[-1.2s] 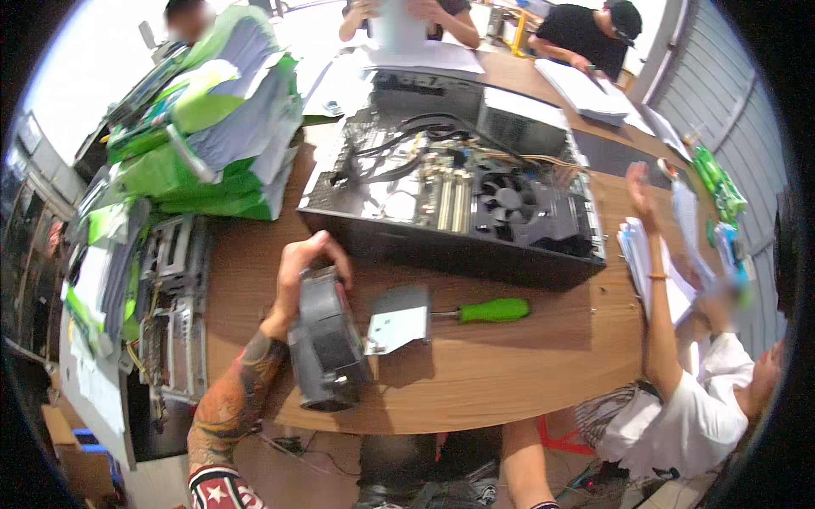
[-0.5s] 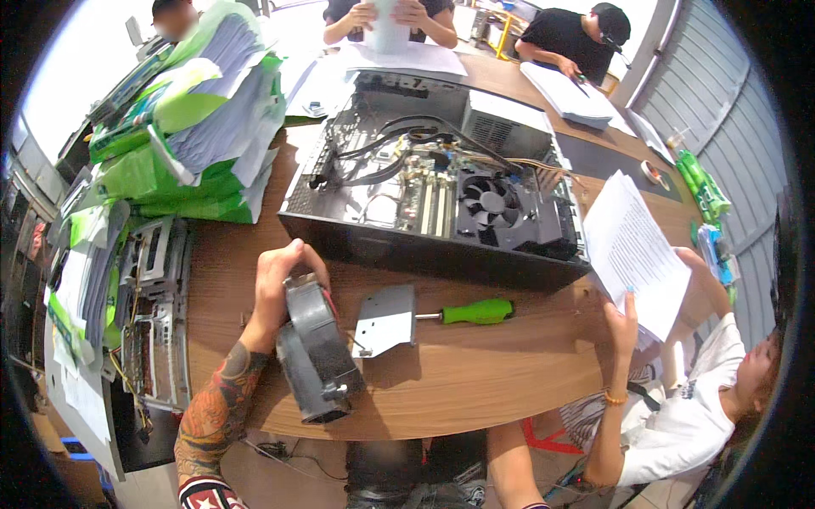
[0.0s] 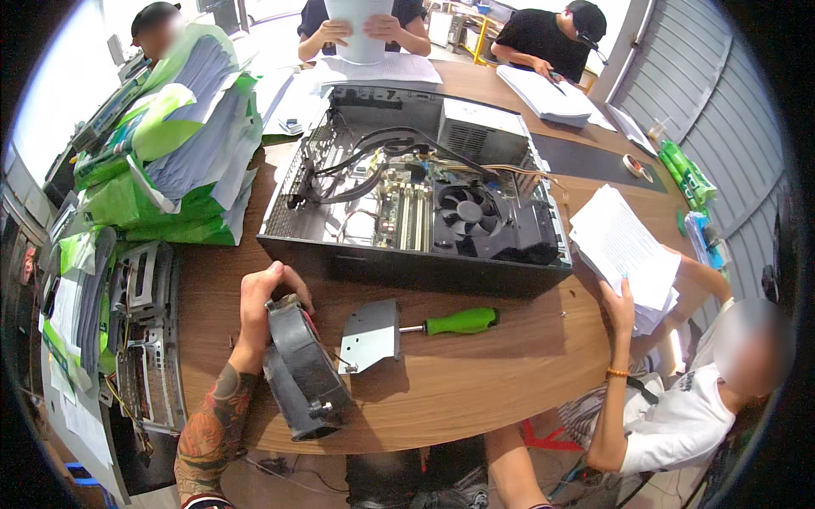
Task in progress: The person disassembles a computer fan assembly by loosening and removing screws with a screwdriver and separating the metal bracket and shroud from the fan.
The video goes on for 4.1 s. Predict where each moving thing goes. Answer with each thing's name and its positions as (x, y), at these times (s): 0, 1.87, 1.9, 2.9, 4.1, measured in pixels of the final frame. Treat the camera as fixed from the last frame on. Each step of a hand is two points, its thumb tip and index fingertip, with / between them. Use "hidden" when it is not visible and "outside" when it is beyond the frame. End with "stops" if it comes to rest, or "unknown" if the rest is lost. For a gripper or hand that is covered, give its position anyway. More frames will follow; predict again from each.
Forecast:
green-handled screwdriver: (443, 324) (404, 330) (404, 329) (385, 306) (390, 296)
gray metal bracket: (371, 336) (371, 336) (371, 336) (347, 313) (350, 317)
left hand: (274, 264)/(305, 303) (263, 267)/(294, 302) (263, 267)/(294, 302) (257, 266)/(287, 296) (264, 265)/(319, 310)
right hand: (640, 279)/(632, 280) (420, 345)/(427, 324) (421, 346)/(427, 324) (405, 328)/(403, 309) (410, 320)/(412, 297)

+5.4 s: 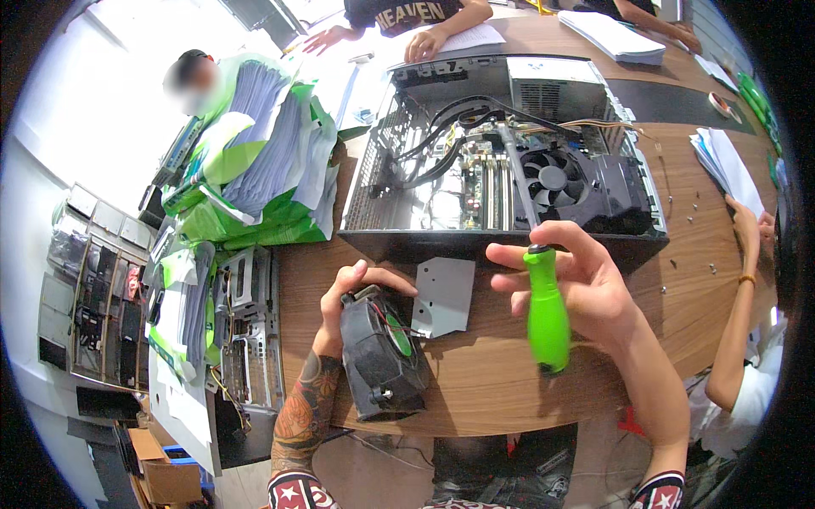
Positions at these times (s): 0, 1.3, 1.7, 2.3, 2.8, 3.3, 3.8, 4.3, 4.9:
green-handled screwdriver: (541, 265) (508, 306) (506, 311) (493, 329) (514, 300) (511, 288) (511, 283) (520, 280) (523, 279)
gray metal bracket: (443, 296) (443, 296) (443, 296) (440, 309) (438, 304) (440, 305) (438, 305) (442, 318) (444, 318)
left hand: (357, 262)/(412, 294) (356, 265)/(406, 299) (355, 272)/(406, 299) (355, 280)/(405, 304) (365, 278)/(410, 294) (367, 278)/(414, 281) (366, 279)/(407, 266) (365, 280)/(419, 279) (360, 282)/(417, 277)
right hand: (551, 299)/(522, 223) (480, 326)/(477, 280) (479, 330)/(478, 283) (473, 336)/(470, 304) (487, 311)/(500, 284) (488, 305)/(491, 290) (489, 302)/(492, 287) (495, 298)/(500, 275) (501, 294)/(505, 274)

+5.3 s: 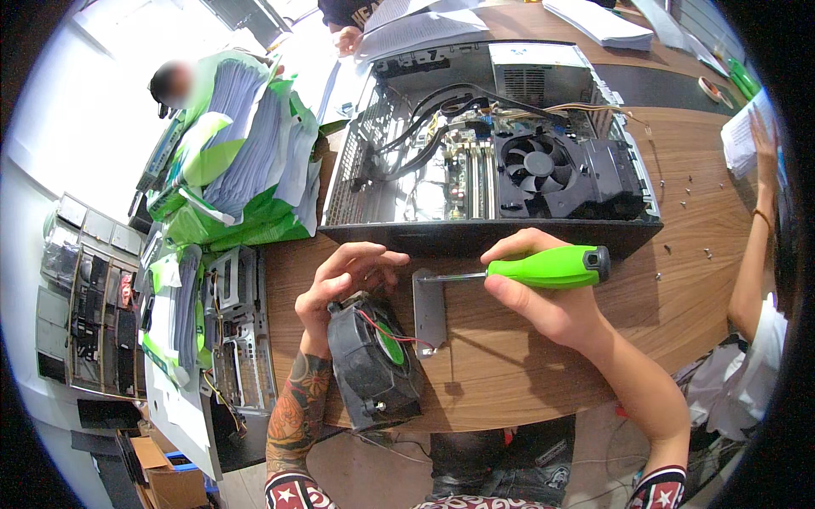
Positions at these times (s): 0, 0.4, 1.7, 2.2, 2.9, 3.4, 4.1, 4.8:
left hand: (336, 281)/(380, 247) (331, 284)/(383, 252) (341, 253)/(333, 231) (347, 254)/(337, 241) (340, 265)/(411, 292) (333, 266)/(410, 296) stops

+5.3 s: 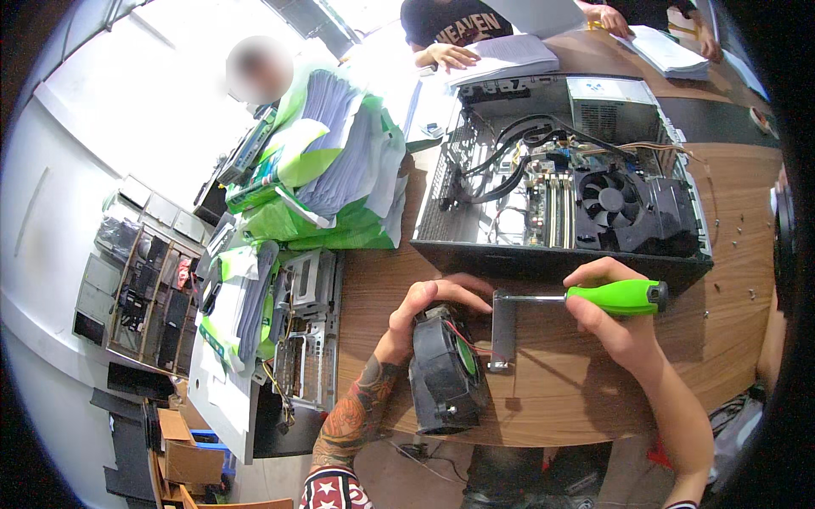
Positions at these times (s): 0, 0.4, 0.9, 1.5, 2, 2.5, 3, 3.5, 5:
green-handled screwdriver: (587, 298) (595, 294) (591, 309) (578, 360) (566, 362) (565, 365) (557, 372) (547, 374) (539, 383)
black blower fan with shroud: (446, 370) (445, 367) (445, 369) (444, 369) (444, 369) (442, 368) (436, 369) (430, 367) (425, 366)
left hand: (428, 286)/(485, 311) (423, 284)/(476, 312) (426, 295)/(454, 326) (428, 287)/(454, 324) (429, 286)/(451, 323) (428, 286)/(451, 323) (429, 285)/(449, 321) (425, 281)/(445, 319) (425, 281)/(443, 315)
right hand: (570, 304)/(572, 288) (581, 298)/(580, 280) (612, 304)/(580, 283) (584, 376)/(571, 339) (566, 381)/(559, 351) (566, 387)/(552, 356) (614, 365)/(555, 352) (582, 369)/(585, 367) (551, 397)/(551, 379)

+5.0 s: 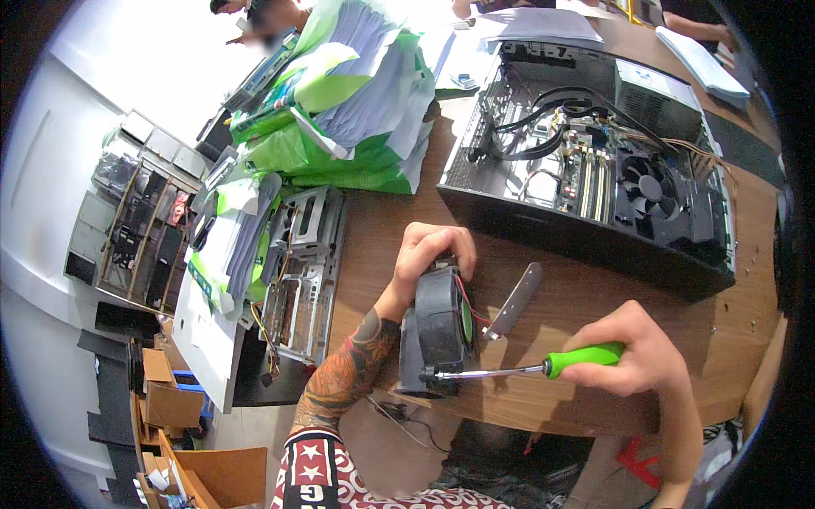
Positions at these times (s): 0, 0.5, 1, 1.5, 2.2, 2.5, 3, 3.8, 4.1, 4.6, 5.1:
green-handled screwdriver: (554, 365) (556, 356) (555, 348) (562, 354) (560, 338) (559, 351) (571, 334) (568, 332) (569, 328) (558, 327) (559, 324)
left hand: (446, 233)/(460, 275) (439, 227)/(455, 266) stops
right hand: (565, 383)/(566, 363) (565, 371)/(565, 344) (577, 363)/(562, 339) (586, 341)/(576, 347) (587, 343)/(588, 308) (598, 313)/(587, 342) (596, 352)/(604, 292) (614, 341)/(601, 298) (611, 343)/(600, 297) (595, 333)/(583, 296) (601, 318)/(586, 297)

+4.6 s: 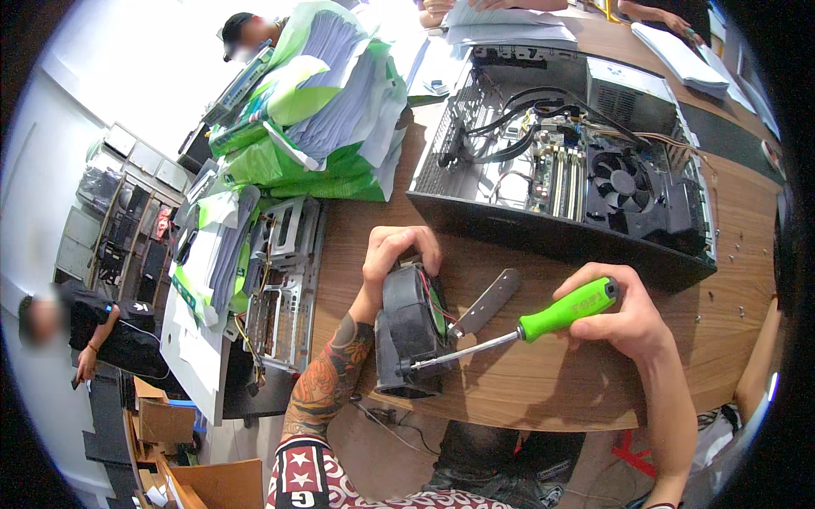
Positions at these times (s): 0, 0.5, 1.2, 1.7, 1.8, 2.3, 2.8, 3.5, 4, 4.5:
green-handled screwdriver: (534, 324) (535, 322) (538, 332) (545, 347) (548, 343) (560, 324) (482, 369) (467, 332) (466, 321) (477, 349)
black blower fan with shroud: (411, 330) (413, 329) (416, 329) (420, 327) (422, 327) (446, 323) (438, 322) (437, 316) (444, 316) (445, 319)
left hand: (406, 233)/(425, 270) (407, 232)/(426, 271) (409, 233)/(427, 270) (414, 228)/(432, 271) (414, 227)/(432, 269) (427, 224)/(446, 259) (429, 223)/(446, 254) (393, 211)/(429, 225) (469, 392)/(432, 309) (445, 382)/(427, 319)
right hand: (571, 329)/(558, 293) (576, 314)/(561, 294) (563, 345)/(563, 311) (561, 360)/(561, 339) (560, 359)/(564, 337) (548, 339)/(554, 314) (446, 392)/(466, 352) (448, 361)/(482, 331) (460, 356)/(484, 321) (476, 373)/(488, 340)

